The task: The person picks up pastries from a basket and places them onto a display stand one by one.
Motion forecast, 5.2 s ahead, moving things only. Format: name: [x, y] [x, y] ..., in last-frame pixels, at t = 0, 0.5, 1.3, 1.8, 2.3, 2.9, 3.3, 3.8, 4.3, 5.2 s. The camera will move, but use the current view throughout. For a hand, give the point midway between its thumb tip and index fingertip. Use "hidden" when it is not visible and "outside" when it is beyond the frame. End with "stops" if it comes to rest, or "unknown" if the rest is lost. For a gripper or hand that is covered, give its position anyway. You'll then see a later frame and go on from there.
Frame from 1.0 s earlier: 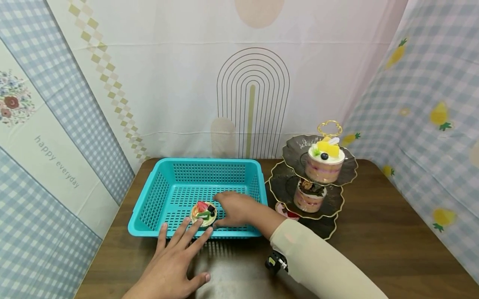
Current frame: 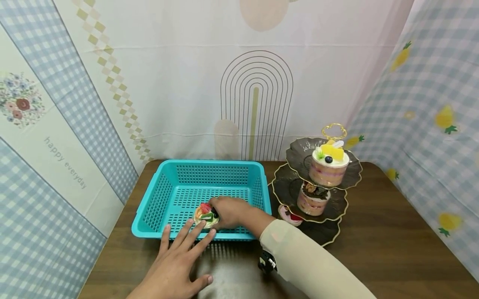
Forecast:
fruit-topped cream tart: [206, 216] [217, 213] [225, 201] [234, 213] [244, 223] [263, 233] [277, 240] [289, 243] [303, 238] [319, 230]
right hand: [211, 216] [222, 215] [228, 205] [237, 214] [247, 223] [267, 234] [281, 241] [292, 244] [306, 239] [325, 231]

